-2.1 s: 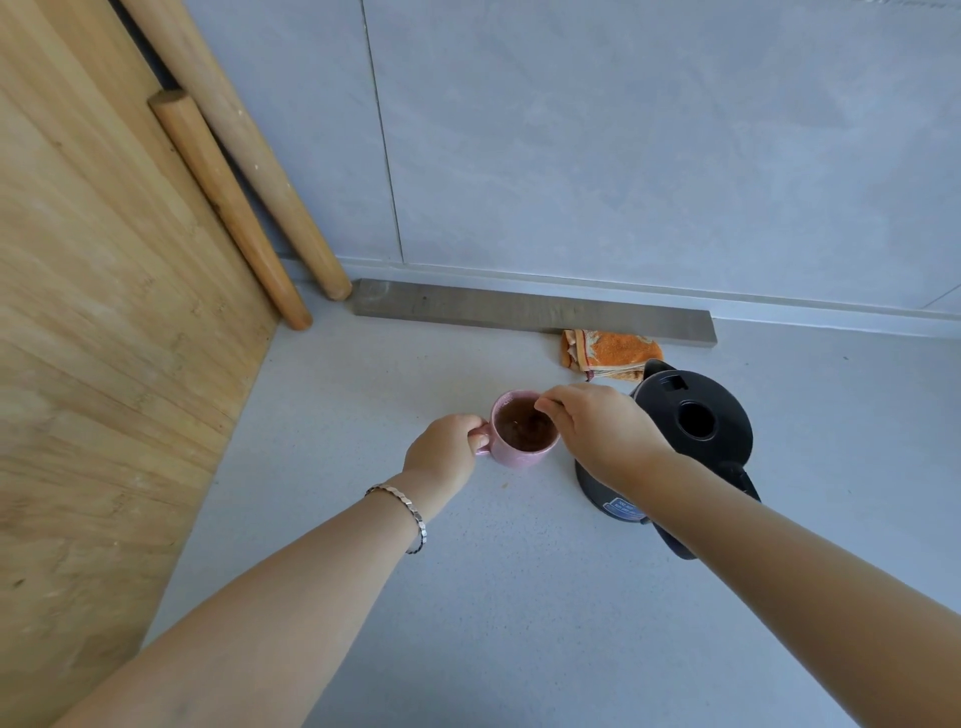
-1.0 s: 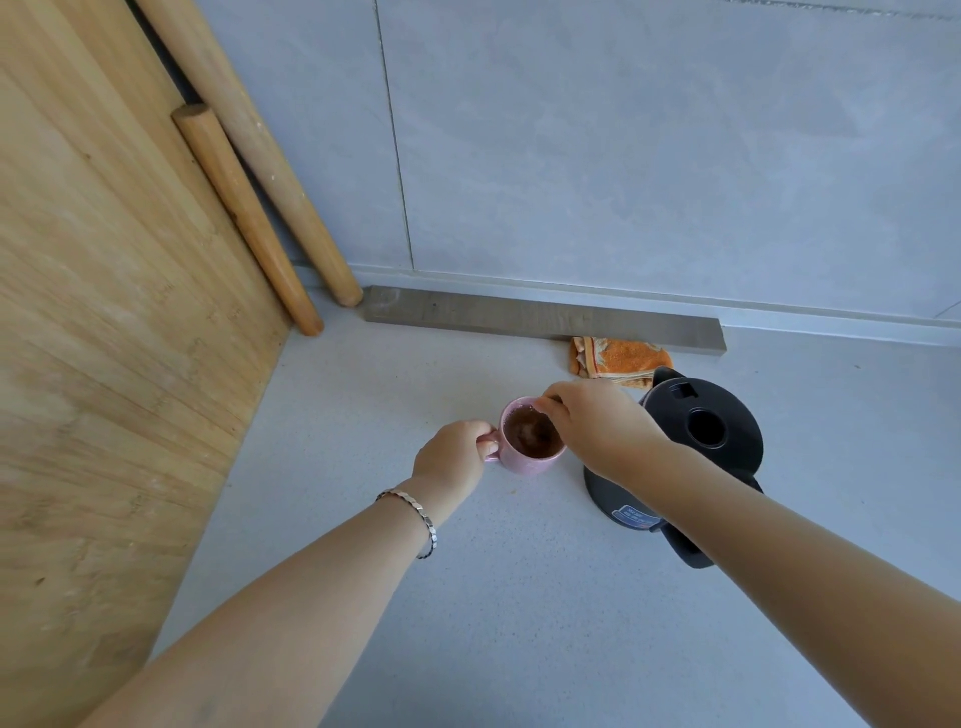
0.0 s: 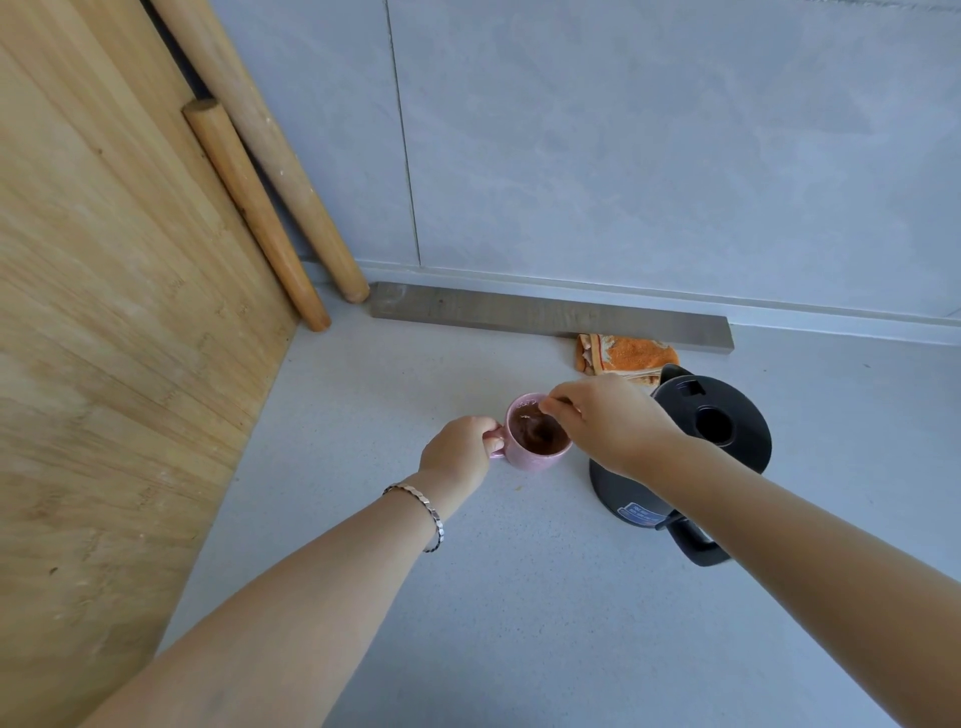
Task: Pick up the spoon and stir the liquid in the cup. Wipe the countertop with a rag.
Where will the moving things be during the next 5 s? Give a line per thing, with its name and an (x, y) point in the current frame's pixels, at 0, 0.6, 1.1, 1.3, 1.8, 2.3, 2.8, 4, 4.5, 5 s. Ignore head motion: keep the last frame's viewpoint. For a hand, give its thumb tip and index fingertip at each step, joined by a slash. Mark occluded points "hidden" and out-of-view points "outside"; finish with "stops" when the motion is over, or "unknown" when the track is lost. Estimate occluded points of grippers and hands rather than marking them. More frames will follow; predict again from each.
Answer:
metal spoon: (541, 419) (554, 421) (548, 415) (550, 411) (563, 415) (598, 387) (604, 409) (644, 321) (635, 320) (635, 320)
orange rag: (626, 356) (626, 356) (626, 356) (626, 356) (626, 356) (626, 356) (626, 356) (626, 356) (626, 356) (631, 303)
left hand: (490, 435)/(494, 450) (491, 435)/(496, 446) (491, 435)/(495, 450) (491, 436)/(496, 447) (492, 433)/(498, 441) (493, 435)/(498, 443) (493, 436)/(499, 444) (504, 315)/(513, 320) (498, 332)/(504, 331) (492, 449)/(502, 445)
right hand: (542, 393)/(544, 406) (556, 390)/(552, 411) (545, 386)/(539, 393) (554, 388)/(544, 389) (565, 380)/(560, 395) (651, 381)/(625, 387) (664, 435)/(633, 429) (702, 309)/(707, 306) (621, 378)/(621, 343) (646, 282)/(643, 274)

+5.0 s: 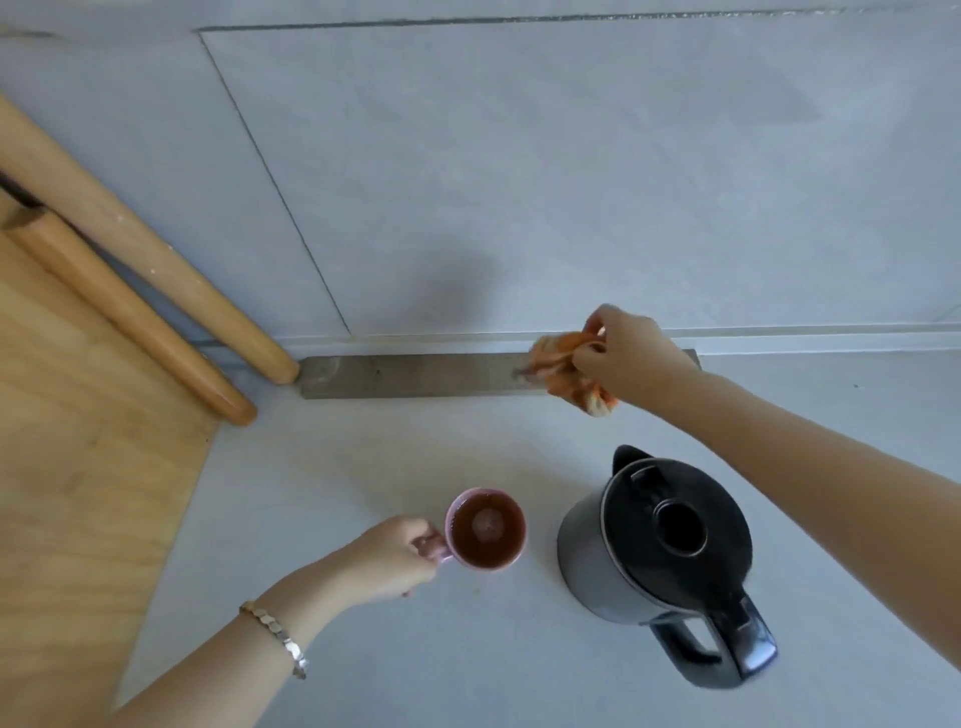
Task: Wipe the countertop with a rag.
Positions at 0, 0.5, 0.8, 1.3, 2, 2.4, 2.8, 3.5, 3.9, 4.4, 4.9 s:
pink cup: (485, 530) (437, 535) (358, 529) (346, 496) (308, 478) (303, 490) (301, 509) (345, 580) (347, 616) (434, 657) (470, 618)
orange rag: (572, 372) (531, 504) (502, 535) (478, 496) (451, 472) (343, 555) (460, 460) (520, 668) (387, 705) outside outside
left hand: (432, 563)/(442, 560) (399, 590)/(397, 589) (320, 583)/(319, 596) (312, 554)/(301, 565) (274, 535)/(268, 541) (268, 551)/(262, 556) (263, 572)/(253, 580) (298, 651)/(294, 665) (299, 697)/(289, 725) outside (435, 693)/(441, 705)
right hand: (586, 347)/(584, 334) (542, 484)/(538, 440) (485, 628)/(493, 565) (459, 539)/(452, 497) (467, 482)/(451, 457) (381, 546)/(344, 525) (473, 487)/(467, 442) (575, 719)/(531, 639) outside/(398, 662) outside/(718, 725) outside

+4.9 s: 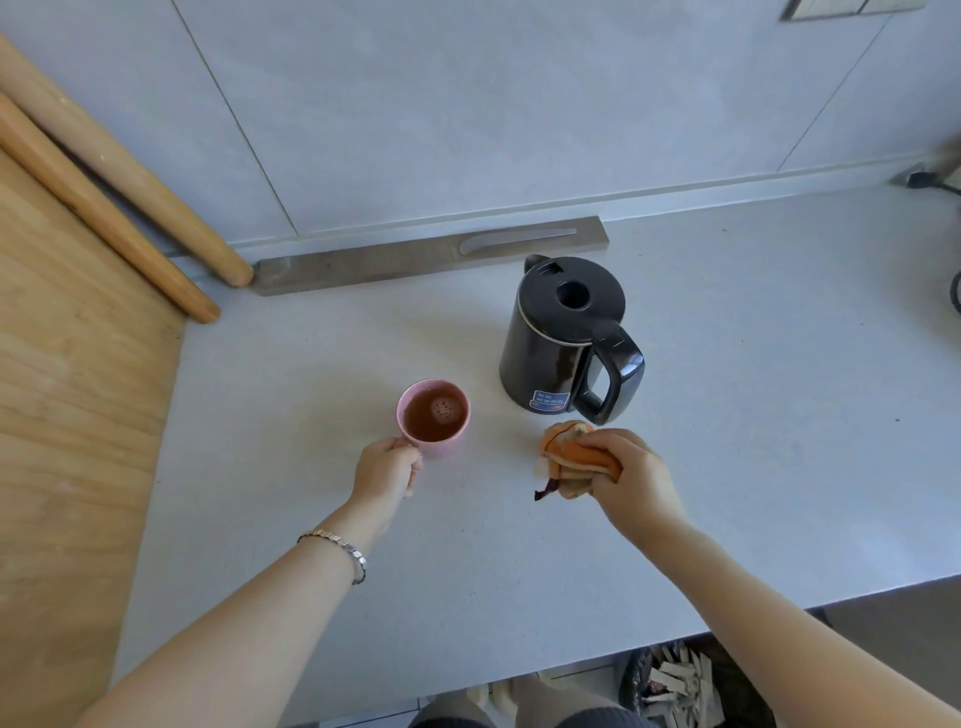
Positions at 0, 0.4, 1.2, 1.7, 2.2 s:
orange rag: (577, 456) (511, 411) (459, 177) (510, 244) (517, 266)
left hand: (413, 467)/(417, 464) (433, 409)/(433, 404) (442, 204)/(441, 137) (490, 246)/(469, 232) (479, 264)/(470, 248)
right hand: (605, 471)/(570, 454) (542, 415)/(507, 396) (466, 204)/(474, 150) (530, 244)/(531, 238) (534, 261)/(549, 253)

